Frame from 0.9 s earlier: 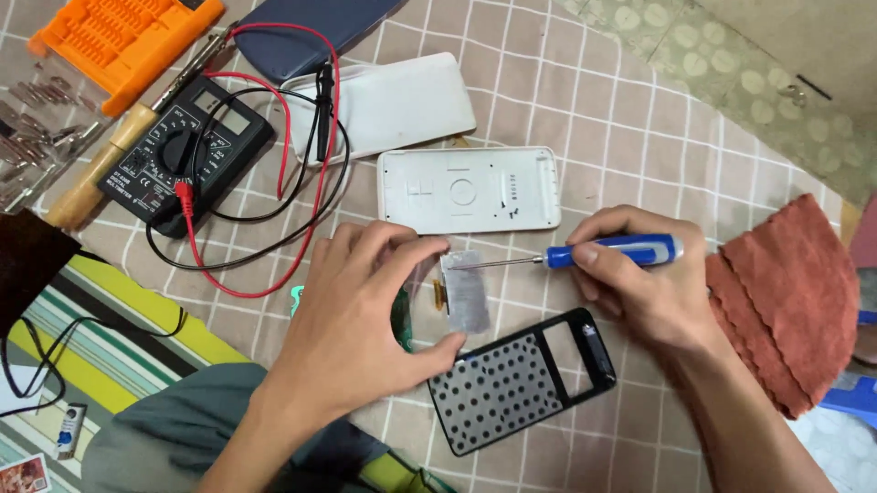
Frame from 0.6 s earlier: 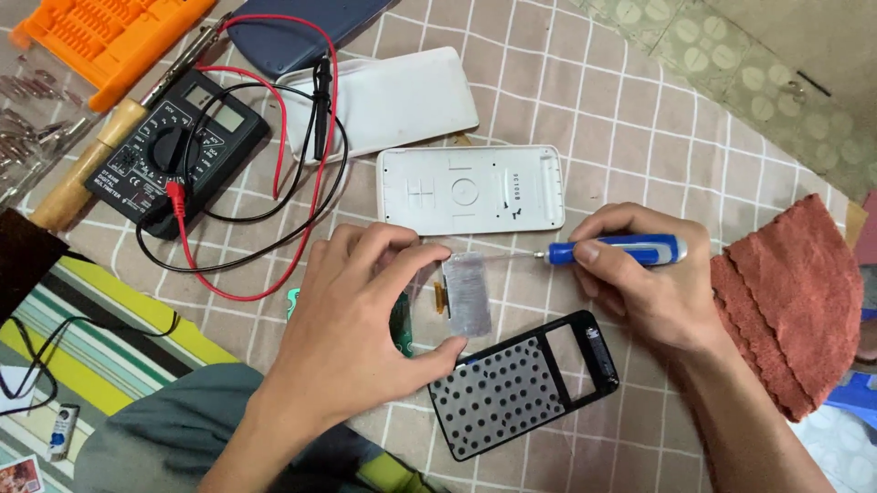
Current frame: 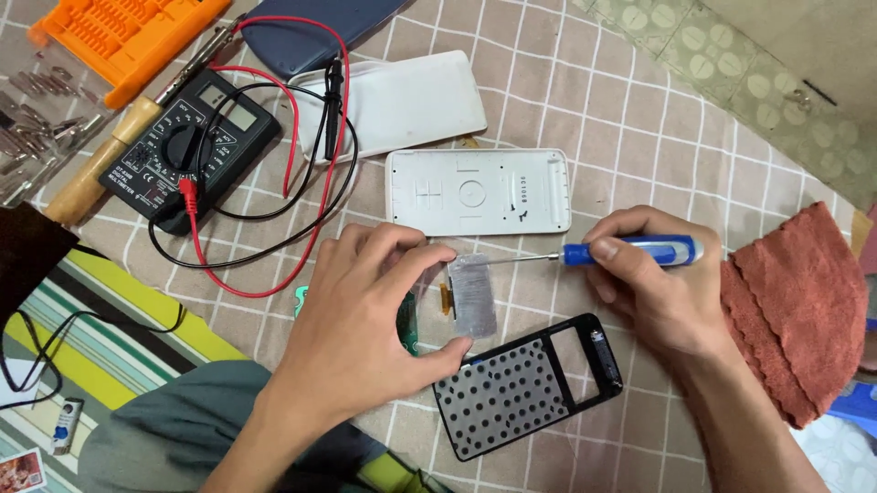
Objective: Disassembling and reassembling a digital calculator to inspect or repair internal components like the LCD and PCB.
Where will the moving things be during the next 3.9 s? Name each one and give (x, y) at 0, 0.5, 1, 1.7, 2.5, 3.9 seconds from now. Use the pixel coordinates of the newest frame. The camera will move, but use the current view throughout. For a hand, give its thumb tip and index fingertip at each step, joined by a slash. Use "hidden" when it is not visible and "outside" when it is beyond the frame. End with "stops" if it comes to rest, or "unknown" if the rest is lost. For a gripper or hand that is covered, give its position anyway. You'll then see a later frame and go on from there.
blue-handled screwdriver: (617, 252) (722, 384) (671, 452) (679, 455) (683, 440) (668, 439)
small grey LCD panel with ribbon cable: (471, 297) (449, 285) (496, 459) (577, 404) (587, 376) (603, 479)
green circuit board: (406, 319) (406, 319) (406, 319) (406, 319) (406, 319) (345, 466)
left hand: (466, 342)/(452, 257) (465, 337)/(425, 261) outside/(487, 433) outside/(571, 412) (612, 451)/(596, 390) (313, 458)/(300, 455)
right hand: (595, 241)/(589, 245) (696, 377)/(718, 360) (662, 463)/(679, 431) (669, 485)/(684, 440) (684, 454)/(694, 436) (735, 463)/(726, 458)

